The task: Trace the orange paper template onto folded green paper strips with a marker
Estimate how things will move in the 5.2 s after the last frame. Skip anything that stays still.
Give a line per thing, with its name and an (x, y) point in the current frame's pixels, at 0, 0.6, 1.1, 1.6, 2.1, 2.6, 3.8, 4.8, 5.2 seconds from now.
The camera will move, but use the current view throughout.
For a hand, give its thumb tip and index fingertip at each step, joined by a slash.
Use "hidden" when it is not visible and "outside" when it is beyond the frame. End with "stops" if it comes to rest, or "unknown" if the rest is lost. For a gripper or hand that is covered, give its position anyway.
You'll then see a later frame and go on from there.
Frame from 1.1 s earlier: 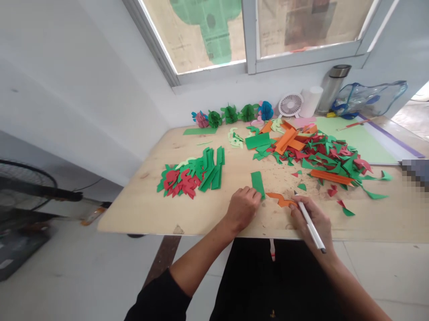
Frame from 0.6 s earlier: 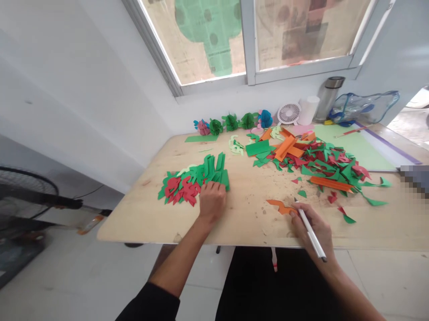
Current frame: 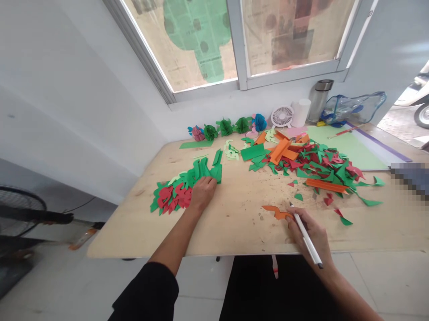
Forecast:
wide creased green paper: (252, 152) (252, 152) (247, 161) (246, 182) (246, 182) (246, 182) (243, 185) (213, 166) (225, 180)
folded green paper strip: (259, 158) (259, 158) (259, 158) (259, 158) (260, 158) (255, 164) (263, 186) stops
left hand: (213, 185)/(216, 187) (235, 158)/(235, 154) (236, 168)/(237, 169) (251, 159)/(249, 157) (257, 160)/(252, 158) (248, 174)/(248, 177) (234, 173)/(232, 168) (199, 157)/(200, 149) (208, 169)/(211, 162)

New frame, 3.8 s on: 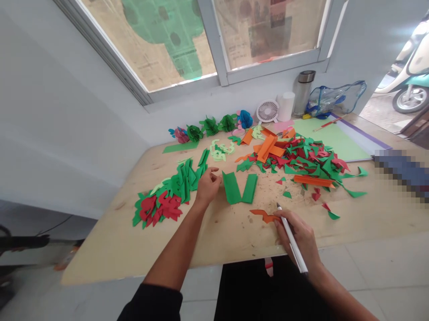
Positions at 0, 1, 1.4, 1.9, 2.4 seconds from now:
wide creased green paper: (231, 187) (195, 172) (208, 186) (226, 197) (243, 200)
left hand: (221, 175)/(219, 170) (179, 163)/(179, 154) (190, 175)/(193, 168) (214, 184)/(220, 177) unknown

